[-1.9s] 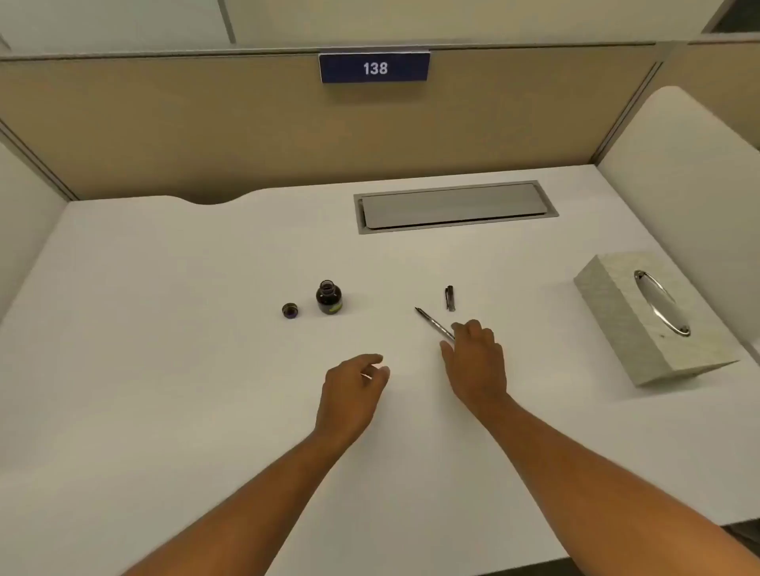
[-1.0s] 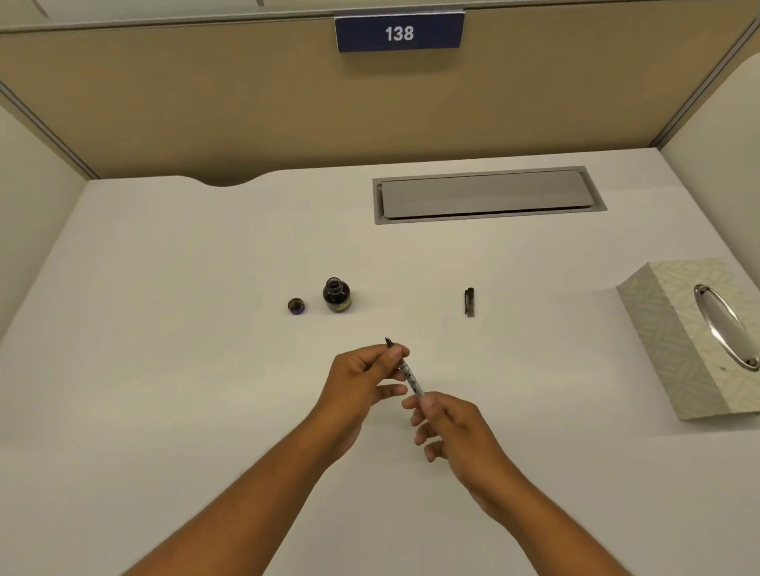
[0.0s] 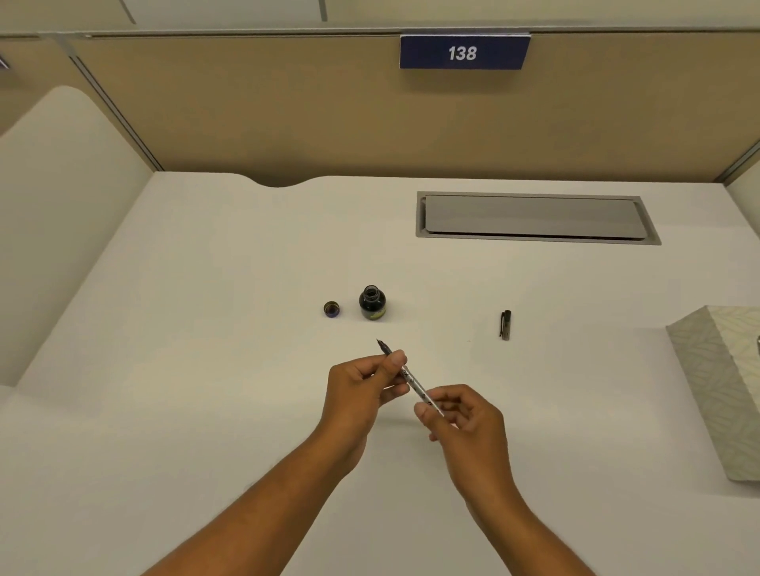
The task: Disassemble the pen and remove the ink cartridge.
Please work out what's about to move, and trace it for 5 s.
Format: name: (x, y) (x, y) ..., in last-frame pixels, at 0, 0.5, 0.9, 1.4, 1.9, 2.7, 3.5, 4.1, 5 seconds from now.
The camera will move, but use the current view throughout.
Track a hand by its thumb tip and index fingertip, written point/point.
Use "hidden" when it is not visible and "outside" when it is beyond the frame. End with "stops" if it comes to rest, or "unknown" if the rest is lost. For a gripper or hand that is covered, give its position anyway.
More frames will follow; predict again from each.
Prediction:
silver patterned pen barrel: (422, 392) (415, 386) (413, 381) (415, 385) (418, 384) (423, 378) (422, 374) (419, 377) (422, 380)
right hand: (421, 401)/(425, 397) (430, 388)/(410, 399) (423, 393)/(415, 395) (427, 385)/(409, 394) (419, 393)/(422, 387) (433, 374)/(413, 389) (432, 380)/(427, 382) stops

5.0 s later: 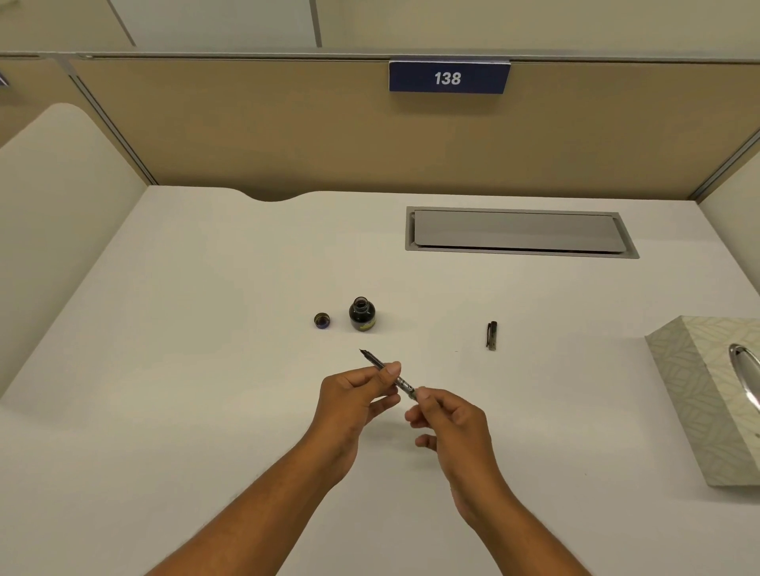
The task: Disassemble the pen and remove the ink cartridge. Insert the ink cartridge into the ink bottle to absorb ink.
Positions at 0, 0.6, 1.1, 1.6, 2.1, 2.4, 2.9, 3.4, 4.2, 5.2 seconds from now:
black pen nib section with red-tipped ink cartridge: (382, 367) (345, 344) (361, 363) (380, 333) (367, 273) (366, 278) (367, 285) (367, 295) stops
silver patterned pen barrel: (410, 390) (451, 389) (448, 378) (436, 367) stops
left hand: (398, 367)/(403, 373) (348, 337)/(354, 344) (361, 353)/(363, 359) (347, 348)/(339, 348) (370, 289)/(366, 280) (373, 290)/(368, 287) (373, 298)/(366, 288) (373, 299)/(368, 293) (369, 304)/(367, 301) (369, 303)/(366, 301)
right hand: (421, 391)/(410, 393) (450, 390)/(448, 383) (437, 385)/(442, 369) (414, 330)/(403, 333) (382, 254)/(377, 259) (377, 257)/(375, 262) (386, 258)/(383, 265) (381, 275)/(379, 278) (368, 271)/(388, 291) (374, 273)/(393, 283)

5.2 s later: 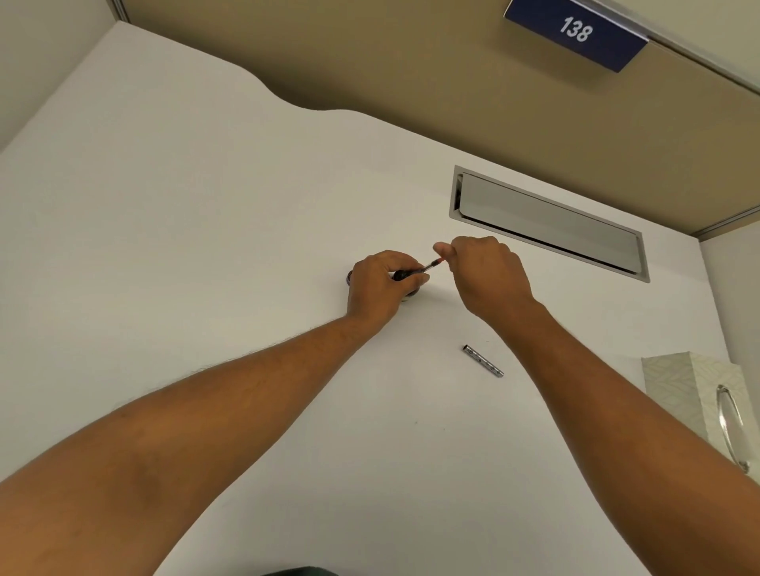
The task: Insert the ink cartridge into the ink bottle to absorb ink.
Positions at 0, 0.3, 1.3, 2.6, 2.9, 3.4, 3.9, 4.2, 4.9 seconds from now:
black pen nib section with red-tipped ink cartridge: (419, 270) (419, 269) (417, 270) (416, 271) (417, 271) (416, 271) (415, 270) (425, 260) (536, 338)
left hand: (422, 276)/(417, 271) (421, 276)/(416, 271) (421, 277)/(418, 272) (421, 276)/(418, 272) (420, 277)/(417, 272) (421, 276)/(416, 271) (422, 276)/(416, 268) (430, 265)/(420, 256) (550, 341)/(542, 344)
right hand: (446, 247)/(464, 264) (445, 251)/(458, 265) (439, 242)/(461, 267) (450, 256)/(448, 258) (440, 255)/(449, 256) (439, 248)/(453, 262) (434, 243)/(452, 263) (451, 230)/(461, 237) (656, 430)/(648, 431)

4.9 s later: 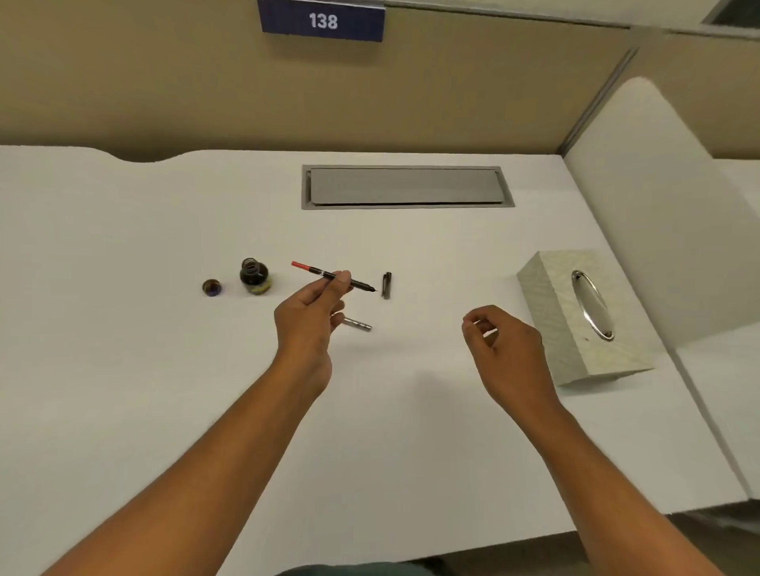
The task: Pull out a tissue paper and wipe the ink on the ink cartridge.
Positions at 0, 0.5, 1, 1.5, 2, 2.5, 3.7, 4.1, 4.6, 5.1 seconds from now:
black pen nib section with red-tipped ink cartridge: (334, 277) (502, 296) (511, 304) (505, 305) (495, 298) (335, 304) (170, 297) (129, 304) (129, 307) (145, 305)
white tissue paper: hidden (605, 303) (601, 307) (618, 295) (550, 296) (384, 318) (216, 325) (224, 310) (177, 326) (195, 320)
left hand: (345, 275)/(345, 281) (515, 298)/(512, 302) (522, 305)/(519, 308) (519, 305)/(512, 307) (510, 296)/(506, 297) (351, 301)/(351, 295) (183, 301)/(197, 293) (139, 298)/(153, 300) (145, 303)/(156, 304) (164, 310)/(173, 299)
right hand: (470, 323)/(463, 326) (617, 316)/(629, 301) (618, 319)/(620, 309) (641, 307)/(644, 309) (577, 300)/(603, 284) (418, 300)/(412, 298) (212, 307)/(207, 300) (231, 306)/(243, 282) (195, 296)/(156, 316) (200, 310)/(184, 314)

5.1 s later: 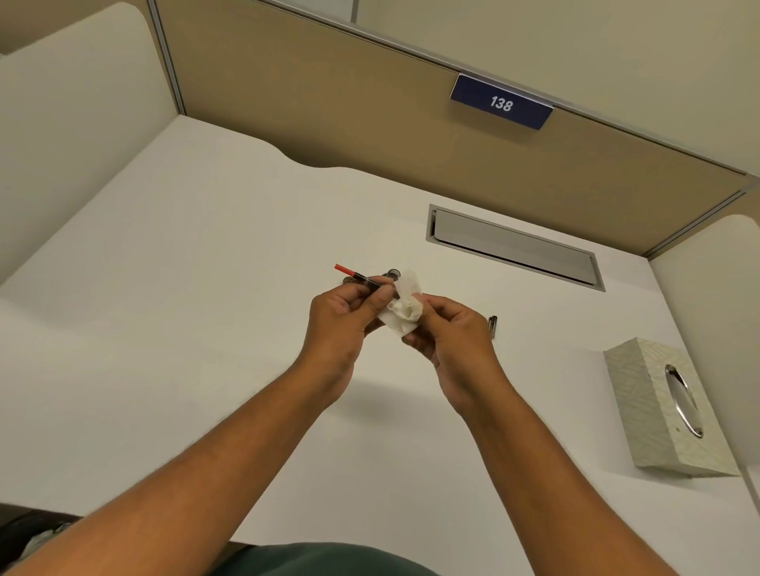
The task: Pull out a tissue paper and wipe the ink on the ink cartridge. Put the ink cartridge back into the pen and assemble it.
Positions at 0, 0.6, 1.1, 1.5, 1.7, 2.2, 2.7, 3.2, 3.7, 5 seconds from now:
black pen nib section with red-tipped ink cartridge: (372, 284) (367, 282) (359, 277) (367, 270) (367, 268) (363, 274) (355, 272) (411, 292) (437, 294) (466, 355)
white tissue paper: (403, 306) (403, 306) (399, 292) (402, 296) (397, 304) (393, 309) (402, 313) (416, 307) (430, 300) (456, 345)
left hand: (386, 292)/(393, 285) (381, 286)/(388, 282) (369, 277)/(374, 277) (377, 274)/(386, 270) (383, 276)/(390, 271) (385, 283)/(394, 278) (377, 274)/(385, 281) (434, 293)/(441, 304) (459, 295)/(460, 302) (488, 369)/(466, 369)
right hand: (413, 300)/(404, 299) (420, 298)/(418, 293) (430, 298)/(410, 284) (417, 288)/(403, 281) (407, 298)/(402, 284) (404, 303)/(400, 291) (413, 308)/(411, 299) (419, 314)/(416, 314) (456, 329)/(453, 322) (498, 309)/(494, 300)

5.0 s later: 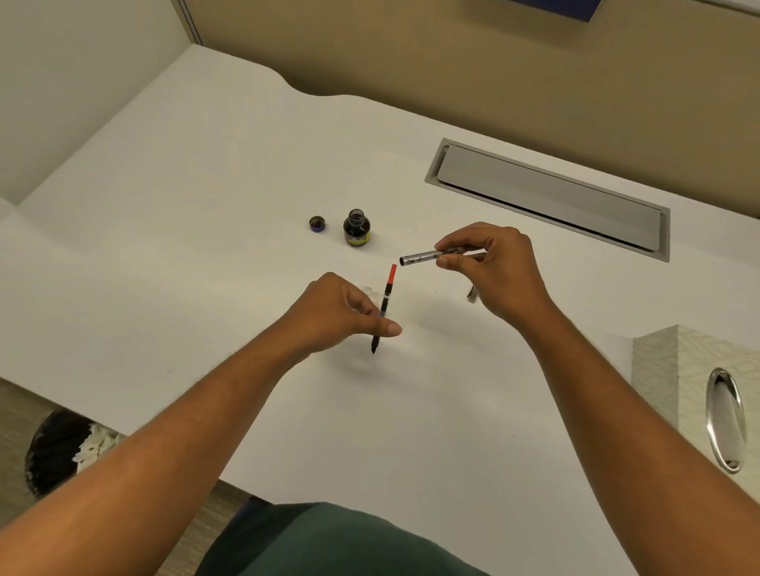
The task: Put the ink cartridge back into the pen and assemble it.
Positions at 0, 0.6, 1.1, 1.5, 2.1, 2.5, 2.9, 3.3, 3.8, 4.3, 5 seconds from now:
black pen nib section with red-tipped ink cartridge: (384, 309) (385, 318) (354, 270) (352, 261) (340, 254) (329, 251) (329, 253) (331, 257) (332, 259) (336, 263) (362, 273)
silver patterned pen barrel: (436, 254) (428, 267) (407, 287) (389, 292) (375, 293) (365, 286) (366, 286) (369, 289) (371, 297) (366, 296) (373, 327)
white tissue paper: (372, 296) (369, 301) (344, 294) (345, 288) (323, 268) (314, 268) (312, 269) (314, 273) (318, 276) (316, 273) (337, 272)
left hand: (402, 329)/(385, 325) (401, 334)/(375, 336) (366, 256)/(370, 272) (368, 257)/(376, 264) (355, 255)/(362, 260) (345, 251)/(347, 255) (347, 254)/(346, 259) (348, 257)/(350, 259) (349, 260)/(351, 261) (351, 266)/(353, 267) (372, 278)/(377, 286)
right hand: (443, 261)/(438, 249) (443, 264)/(431, 254) (424, 303)/(427, 293) (408, 306)/(409, 303) (396, 294)/(380, 304) (385, 299)/(377, 305) (386, 296)/(374, 312) (389, 297)/(378, 312) (390, 293)/(372, 313) (376, 302)/(373, 296) (369, 294)/(360, 289)

